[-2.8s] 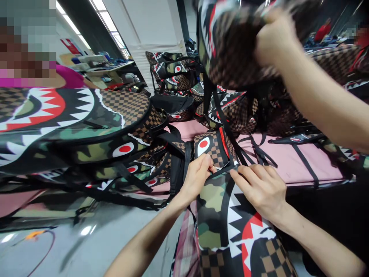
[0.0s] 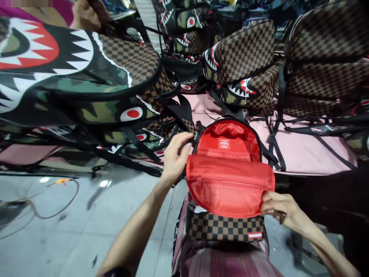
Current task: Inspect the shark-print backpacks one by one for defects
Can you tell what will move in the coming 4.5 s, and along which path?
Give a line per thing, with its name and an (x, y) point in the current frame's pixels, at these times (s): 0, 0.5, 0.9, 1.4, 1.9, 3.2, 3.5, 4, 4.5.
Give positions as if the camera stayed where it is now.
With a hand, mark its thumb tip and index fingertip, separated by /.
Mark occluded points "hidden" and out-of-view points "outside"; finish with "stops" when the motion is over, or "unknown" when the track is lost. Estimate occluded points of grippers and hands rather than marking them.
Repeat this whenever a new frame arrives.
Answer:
shark-print checkered camo backpack: (228, 181) (236, 178) (230, 177) (233, 180) (238, 182) (231, 179) (231, 180) (230, 184) (253, 192)
left hand: (194, 146)/(198, 139) (223, 173)/(214, 174) (213, 171)/(207, 171) (218, 171)/(213, 167) (221, 176)/(215, 170) (219, 172)/(214, 169) (221, 172)/(215, 170) (194, 149)/(199, 154) (213, 139)/(214, 133)
right hand: (267, 206)/(264, 212) (259, 160)/(254, 165) (232, 158)/(235, 162) (235, 158)/(239, 162) (234, 156)/(235, 159) (268, 172)/(265, 170) (266, 170)/(264, 170) (268, 171)/(268, 174) (275, 159)/(278, 164)

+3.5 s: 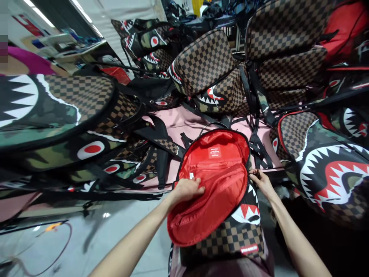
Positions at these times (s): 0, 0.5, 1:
shark-print checkered camo backpack: (216, 194) (214, 199) (223, 213)
left hand: (204, 188)/(199, 186) (169, 170)/(179, 172) (177, 160)/(181, 152)
right hand: (250, 174)/(250, 174) (251, 176)/(253, 178) (236, 172)/(241, 176)

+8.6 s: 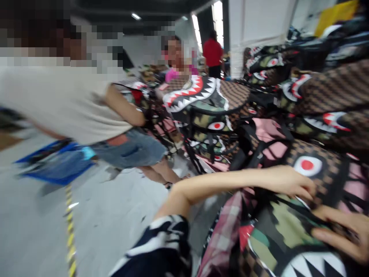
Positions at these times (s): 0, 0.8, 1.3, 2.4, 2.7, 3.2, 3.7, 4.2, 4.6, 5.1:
shark-print checkered camo backpack: (300, 219) (300, 232) (299, 232) (297, 231) (293, 229) (291, 230) (294, 230) (310, 238) (320, 250) (274, 205)
left hand: (310, 202)/(306, 205) (279, 228)/(282, 237) (277, 229)/(282, 237) (288, 236)/(278, 239) (286, 238)/(276, 240) (290, 209)/(282, 202) (286, 186)/(283, 164) (303, 189)/(293, 164) (287, 261)/(267, 259) (236, 189)/(244, 193)
right hand: (300, 214)/(302, 204) (311, 265)/(306, 268) (311, 267)/(301, 264) (301, 265)/(295, 267) (302, 265)/(292, 262) (322, 227)/(300, 203) outside outside outside outside/(336, 265)

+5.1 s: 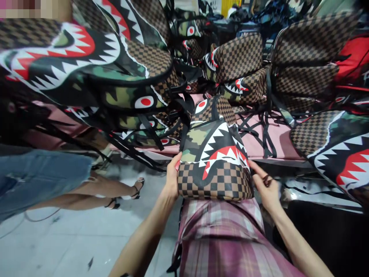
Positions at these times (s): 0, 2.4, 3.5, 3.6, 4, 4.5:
shark-print checkered camo backpack: (214, 150) (239, 166) (235, 160) (235, 161) (233, 165) (235, 160)
left hand: (185, 153)/(192, 153) (198, 163)/(202, 169) (212, 125)/(218, 120) (225, 123)/(231, 118) (241, 142)/(256, 125) (243, 144)/(245, 136)
right hand: (253, 175)/(249, 164) (262, 160)/(266, 155) (244, 147)/(241, 143) (243, 147)/(241, 144) (244, 153)/(245, 152) (245, 158)/(246, 154)

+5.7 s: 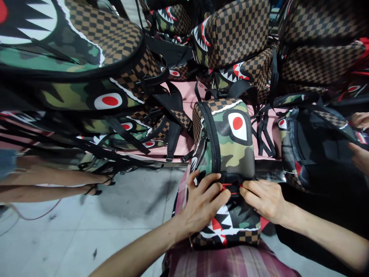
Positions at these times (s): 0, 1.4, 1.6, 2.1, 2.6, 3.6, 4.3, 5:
shark-print checkered camo backpack: (226, 173) (224, 173) (224, 174) (228, 180) (215, 177) (211, 153) stops
shark-print checkered camo backpack: (58, 50) (58, 50) (58, 50) (58, 50) (58, 50) outside outside outside
left hand: (219, 191)/(228, 194) (219, 195)/(226, 197) (219, 195)/(225, 197) (219, 189)/(226, 191) (201, 175)/(184, 195) (150, 71)/(153, 77) (142, 69)/(144, 73) (153, 79)/(153, 83)
right hand: (246, 191)/(240, 193) (239, 182)/(238, 186) (240, 181)/(240, 187) (240, 173)/(235, 169) (229, 200)/(215, 205) (204, 64)/(205, 56) (162, 69)/(159, 65) (158, 71)/(154, 70)

